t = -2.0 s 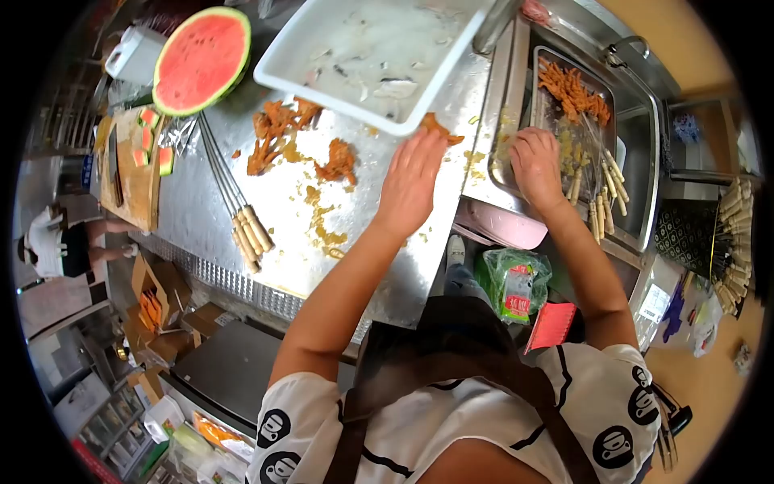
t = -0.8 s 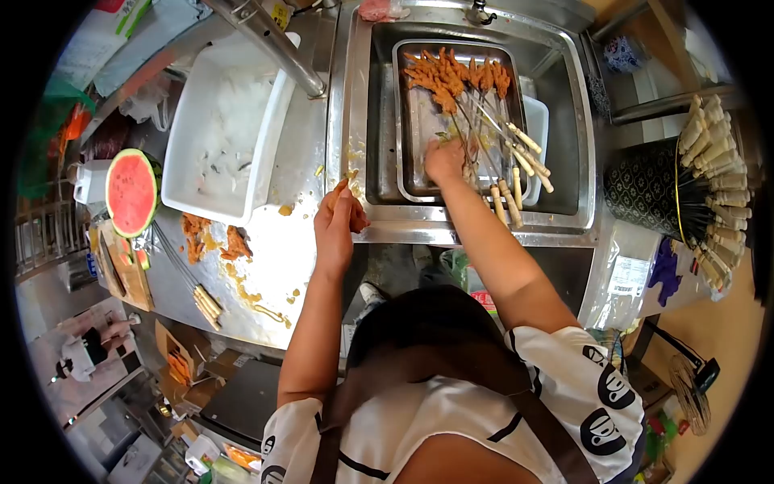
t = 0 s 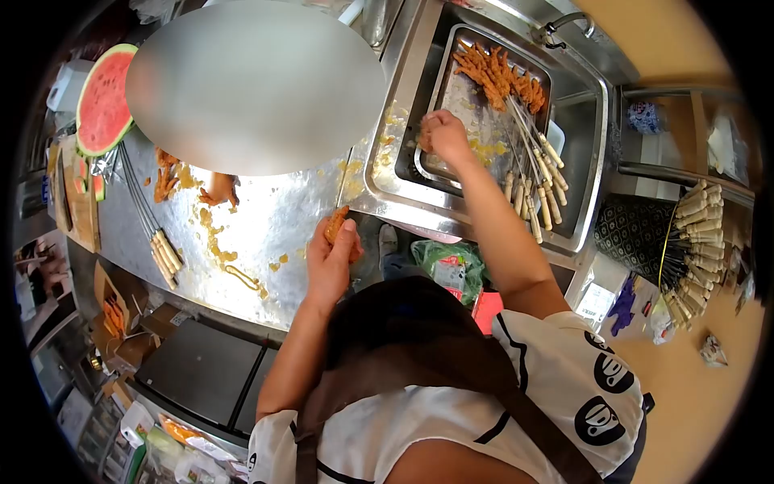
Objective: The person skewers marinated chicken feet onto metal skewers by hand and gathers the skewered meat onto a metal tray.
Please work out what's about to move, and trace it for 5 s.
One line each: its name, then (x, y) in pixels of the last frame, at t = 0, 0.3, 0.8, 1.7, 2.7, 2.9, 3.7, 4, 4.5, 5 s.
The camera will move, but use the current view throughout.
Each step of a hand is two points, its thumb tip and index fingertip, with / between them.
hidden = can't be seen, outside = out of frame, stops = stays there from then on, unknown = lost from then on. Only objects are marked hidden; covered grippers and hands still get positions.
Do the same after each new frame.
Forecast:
marinated chicken foot: (337, 225) (329, 229) (318, 245) (296, 223) (249, 254) (227, 257) (191, 313) (186, 325) (165, 312) (164, 312)
metal skewer with wooden handle: hidden hidden hidden hidden hidden hidden (302, 320) (215, 282) (256, 332) (248, 342)
left hand: (349, 221)/(351, 226) (329, 231)/(339, 223) (304, 224)/(325, 230) (292, 190)/(295, 190) (231, 249)/(243, 216) (223, 261)/(225, 233) (175, 306)/(193, 303) (166, 314)/(175, 305) (148, 310)/(154, 305) (146, 315)/(153, 308)
right hand: (425, 117)/(420, 122) (475, 133)/(485, 133) (428, 113)/(424, 119) (483, 157)/(478, 146) (705, 200)/(712, 208) unknown

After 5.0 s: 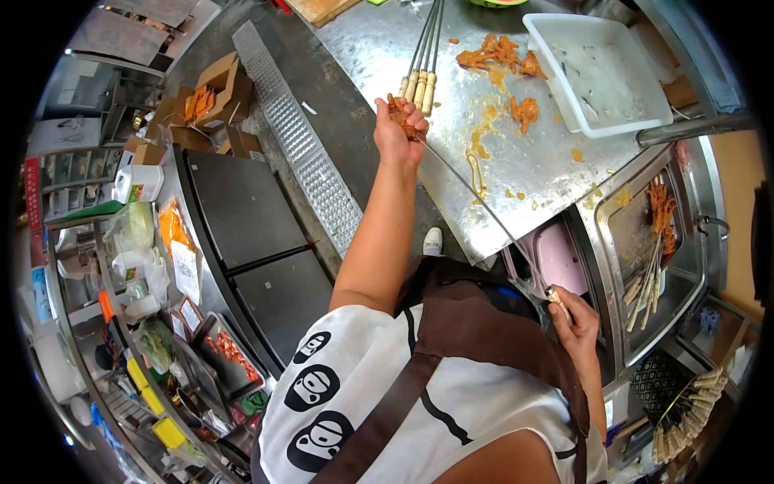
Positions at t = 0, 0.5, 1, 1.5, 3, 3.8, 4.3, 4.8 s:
marinated chicken foot: (403, 119) (411, 116) (417, 110) (422, 110) (439, 112) (443, 117) (654, 204) (647, 205)
metal skewer with wooden handle: (493, 215) (494, 213) (490, 207) (492, 206) (494, 202) (515, 207) (643, 264) (636, 258)
left hand: (375, 100)/(401, 104) (383, 101)/(412, 103) (393, 95)/(423, 94) (406, 78)/(422, 86) (421, 82)/(441, 90) (463, 88)/(476, 100) (488, 116)/(486, 108) (530, 117)/(532, 100)
right hand: (554, 306)/(556, 288) (548, 300)/(553, 281) (534, 289)/(540, 270) (536, 296)/(545, 278) (528, 285)/(537, 267) (549, 284)/(559, 269) (628, 301)/(631, 299) (621, 281)/(631, 272)

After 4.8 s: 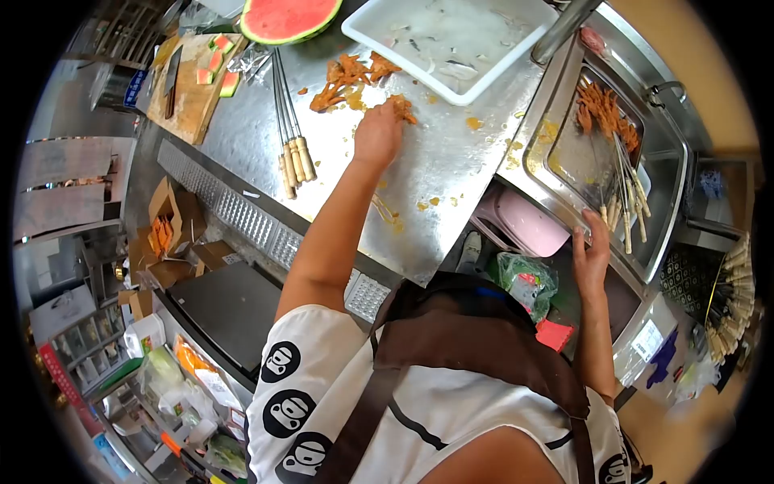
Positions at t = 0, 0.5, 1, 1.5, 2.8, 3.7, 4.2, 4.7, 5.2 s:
marinated chicken foot: (402, 110) (452, 160) hidden hidden (419, 173) stops
marinated chicken foot: (325, 99) (325, 99) (328, 97) (332, 110) (336, 158) stops
marinated chicken foot: (339, 74) (339, 74) (339, 74) (339, 74) (381, 125) (397, 136) (397, 151) (373, 171) (385, 143)
marinated chicken foot: (354, 69) (354, 69) (354, 69) (354, 69) hidden hidden hidden (412, 124) (426, 117)
left hand: (399, 122)/(392, 103) (446, 186)/(445, 161) (325, 113)/(309, 94) (331, 110)/(327, 121) (360, 130)/(352, 113) (371, 130)/(364, 125) (381, 154)/(378, 151) (356, 156)/(369, 159) (386, 152)/(366, 132)
right hand: (579, 228)/(587, 212) (446, 154)/(441, 138) (418, 154)/(402, 132) (366, 113)/(355, 85) (376, 135)/(361, 116) (390, 148)/(393, 114) (406, 147)/(402, 118) (416, 149)/(411, 129) (420, 123)/(422, 111)

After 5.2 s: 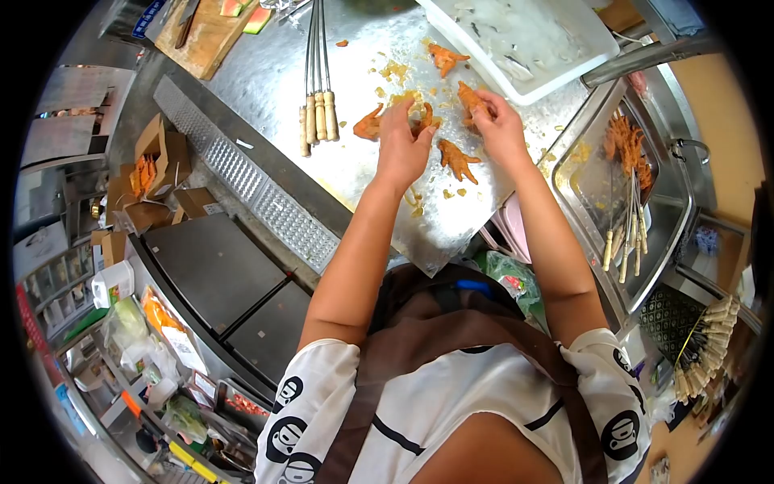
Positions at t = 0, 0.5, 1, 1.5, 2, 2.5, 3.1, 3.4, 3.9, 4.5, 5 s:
marinated chicken foot: (472, 104) (457, 121) (459, 125) (461, 115) (443, 95) stops
marinated chicken foot: (445, 58) (445, 58) (445, 58) (445, 58) (445, 52) (481, 115) (524, 176) (545, 178) (517, 154) (486, 131) (466, 122)
metal skewer with wooden handle: hidden hidden hidden hidden hidden hidden hidden hidden hidden (681, 347) (538, 273)
left hand: (431, 130)/(413, 103) (450, 118)/(447, 99) (455, 128)/(448, 111) (430, 91)/(431, 72) (449, 56)/(442, 51) (477, 92)/(487, 101) (555, 180)/(554, 174) (582, 164)/(581, 178) (531, 135)/(547, 146) (497, 106)/(509, 116) (465, 98)/(478, 109)
right hand: (471, 110)/(474, 98) (470, 122)/(460, 114) (466, 127)/(459, 120) (468, 120)/(462, 108) (502, 133)/(509, 109) (492, 128)/(505, 101) (630, 247)/(634, 243) (714, 331)/(725, 323) (722, 359)/(727, 349) (641, 431)/(648, 412) (567, 368)/(563, 360)

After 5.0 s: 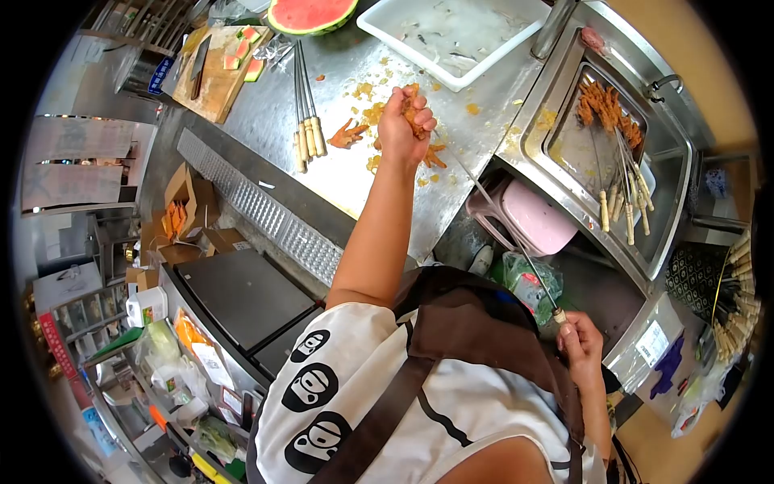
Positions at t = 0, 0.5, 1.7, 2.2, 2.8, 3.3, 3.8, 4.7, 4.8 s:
marinated chicken foot: (433, 155) (433, 155) (433, 155) (433, 155) (433, 155) (433, 155) (433, 155) (449, 137) (444, 135)
marinated chicken foot: (414, 113) (411, 113) (439, 113) (435, 116) (442, 120) (466, 112) (595, 102) hidden hidden
metal skewer with wooden handle: (505, 226) (493, 228) (498, 219) (496, 215) (494, 214) (505, 206) (603, 172) stops
left hand: (397, 89)/(409, 95) (394, 92)/(407, 99) (422, 92)/(438, 99) (415, 92)/(434, 103) (426, 96)/(440, 103) (440, 95)/(461, 99) (405, 145)/(416, 133) (451, 109)/(454, 105) (425, 104)/(451, 108)
right hand: (566, 325)/(561, 319) (561, 326)/(547, 329) (547, 300)/(532, 303) (548, 295)/(534, 298) (541, 288)/(525, 293) (560, 283)/(548, 281) (614, 221)/(630, 207) (737, 245)/(741, 252) (744, 255)/(749, 257)

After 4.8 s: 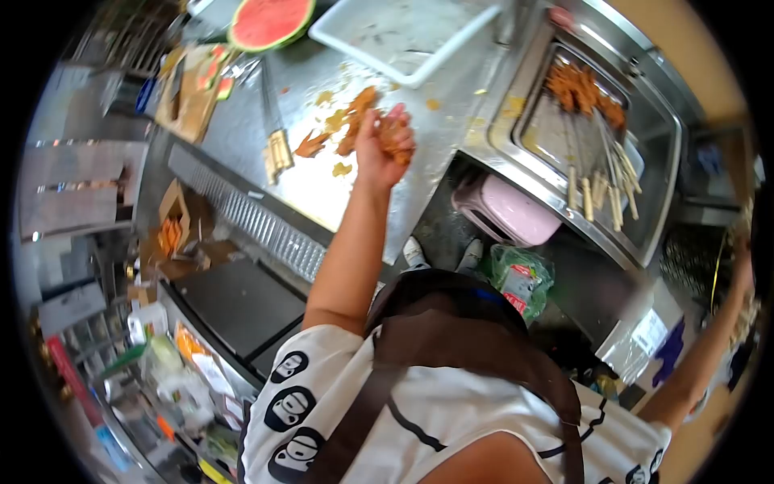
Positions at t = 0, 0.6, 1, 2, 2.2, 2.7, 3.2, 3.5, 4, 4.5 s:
marinated chicken foot: (394, 137) (373, 139) (387, 154) (379, 150) (373, 146) (372, 138) (345, 143) stops
metal skewer with wooden handle: hidden (650, 203) (445, 157) (420, 184) (417, 193) (422, 182) (434, 217) stops
left hand: (372, 108)/(398, 108) (347, 118)/(377, 110) (384, 149)/(389, 132) (334, 137)/(382, 117) (330, 140)/(379, 120) (346, 125)/(372, 117) (326, 124)/(344, 126) stops
right hand: (743, 235)/(749, 237) (675, 320)/(661, 285) (501, 260)/(516, 211) (476, 268)/(476, 252) (476, 269)/(477, 254) (478, 261)/(478, 257) (508, 302)/(504, 306) (505, 305)/(501, 308) (507, 311)/(504, 314) (506, 311)/(503, 314)

